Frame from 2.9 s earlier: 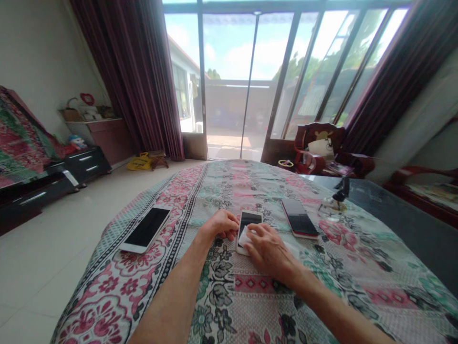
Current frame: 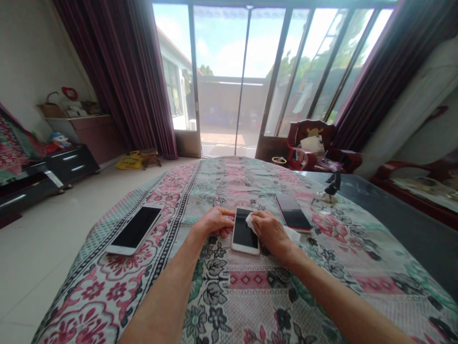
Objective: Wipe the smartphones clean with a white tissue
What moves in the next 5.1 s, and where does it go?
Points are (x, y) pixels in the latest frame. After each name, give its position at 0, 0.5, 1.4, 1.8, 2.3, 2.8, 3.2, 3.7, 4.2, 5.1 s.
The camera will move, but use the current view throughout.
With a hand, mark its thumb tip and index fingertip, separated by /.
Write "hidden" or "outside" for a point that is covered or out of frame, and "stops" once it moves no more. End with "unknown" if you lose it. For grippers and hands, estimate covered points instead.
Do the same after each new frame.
white tissue: (272, 229) (274, 240) (269, 252) (256, 248) (268, 250) (248, 241) (268, 233) (263, 238) (255, 217) (254, 218)
left hand: (236, 227)/(238, 216) (236, 225)/(239, 217) (237, 226)/(240, 217) (236, 227)/(239, 218) (238, 225)/(240, 216) (236, 222)/(239, 218) (235, 222)/(240, 217) (233, 221)/(237, 218) (232, 221)/(238, 223) (232, 222)/(235, 227)
right hand: (252, 221)/(249, 223) (255, 234)/(250, 234) (254, 248)/(245, 247) (238, 246)/(232, 250) (256, 235)/(252, 241) (242, 232)/(239, 237) (251, 222)/(250, 229) (244, 233)/(238, 236) (240, 214)/(237, 218) (239, 214)/(238, 218)

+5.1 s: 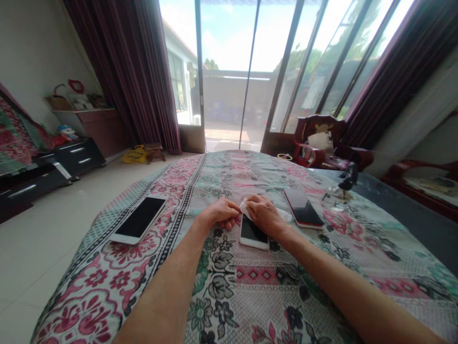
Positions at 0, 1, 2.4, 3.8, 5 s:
white tissue: (262, 211) (274, 239) (276, 224) (269, 212) (266, 227)
left hand: (239, 215)/(242, 220) (240, 211)/(246, 210) (240, 212)/(247, 209) (237, 206)/(243, 204) (239, 207)/(243, 203)
right hand: (246, 207)/(245, 211) (257, 234)/(250, 236) (259, 220)/(254, 218) (252, 209)/(248, 212) (251, 223)/(243, 223)

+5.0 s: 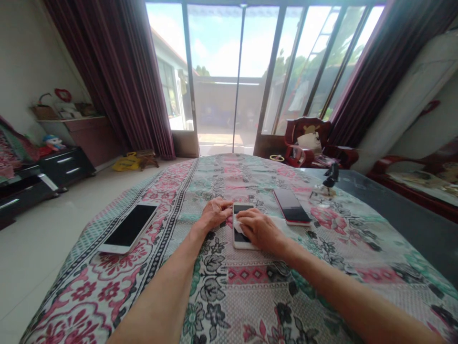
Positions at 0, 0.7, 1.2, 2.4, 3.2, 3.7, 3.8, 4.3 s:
white tissue: (256, 227) (253, 226) (258, 239) (268, 242) (258, 239) (266, 235) (261, 236) (268, 228)
right hand: (242, 225)/(234, 225) (241, 225)/(234, 226) (243, 240)/(236, 244) (254, 241)/(247, 244) (245, 240)/(237, 242) (255, 234)/(250, 239) (243, 236)/(238, 241) (252, 228)/(247, 233)

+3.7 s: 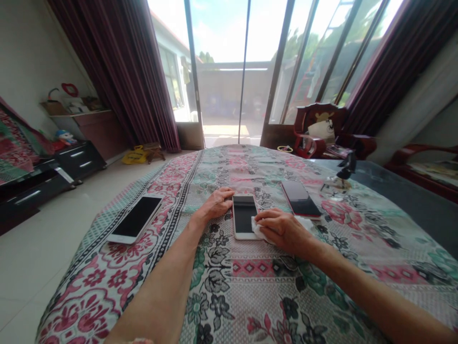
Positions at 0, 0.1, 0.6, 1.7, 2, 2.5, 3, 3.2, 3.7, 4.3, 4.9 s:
white smartphone: (245, 216) (246, 216) (246, 216) (248, 217) (248, 217) (248, 218) (240, 225) (241, 225) (250, 222) stops
white tissue: (273, 229) (268, 229) (275, 222) (267, 213) (265, 211) (263, 210) (277, 233) (277, 233) (291, 235) (266, 233) (259, 235)
left hand: (230, 202)/(238, 201) (230, 202)/(238, 201) (231, 202)/(239, 201) (232, 202)/(240, 201) (231, 203)/(241, 200) (232, 205)/(236, 195) (237, 206)/(238, 197) (243, 225)/(233, 216) (236, 244)/(238, 205) (240, 242)/(234, 214) (243, 240)/(237, 211)
right hand: (261, 228)/(256, 233) (249, 230)/(244, 235) (258, 222)/(253, 227) unknown

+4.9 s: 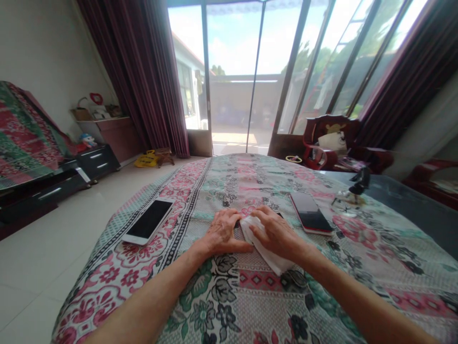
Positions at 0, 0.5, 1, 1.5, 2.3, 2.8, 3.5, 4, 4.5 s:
white smartphone: (258, 231) (265, 228) (266, 229) (268, 227) (264, 227) stops
white tissue: (267, 247) (265, 250) (269, 247) (262, 248) (268, 245) (279, 242) (280, 242) (283, 241) (274, 242)
left hand: (250, 250)/(245, 220) (252, 247)/(245, 222) (250, 248)/(246, 223) (246, 244)/(246, 223) (247, 241)/(246, 217) stops
right hand: (253, 224)/(250, 218) (250, 223)/(251, 226) (256, 217)/(257, 220) (251, 218)/(250, 220) (252, 216)/(252, 218) (260, 212)/(260, 218) (261, 213)/(263, 220) (266, 211)/(267, 218) (256, 213)/(258, 219)

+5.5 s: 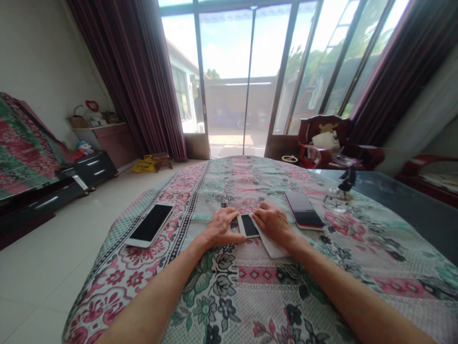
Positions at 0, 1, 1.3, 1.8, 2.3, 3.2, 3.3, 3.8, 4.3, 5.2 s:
white tissue: (272, 240) (283, 237) (267, 243) (280, 238) (280, 236) (280, 240) (286, 248) (285, 238) (300, 258) (281, 240)
left hand: (244, 240)/(242, 216) (242, 238)/(242, 216) (242, 238)/(242, 216) (241, 238)/(241, 216) (232, 235)/(236, 215) stops
right hand: (254, 214)/(257, 220) (268, 209)/(271, 216) (250, 217)/(253, 222) (269, 210)/(269, 215) (267, 208)/(270, 215) (263, 214)/(267, 222) (266, 219)/(270, 228) (268, 211)/(269, 218) (274, 226)/(274, 233) (264, 213)/(265, 220)

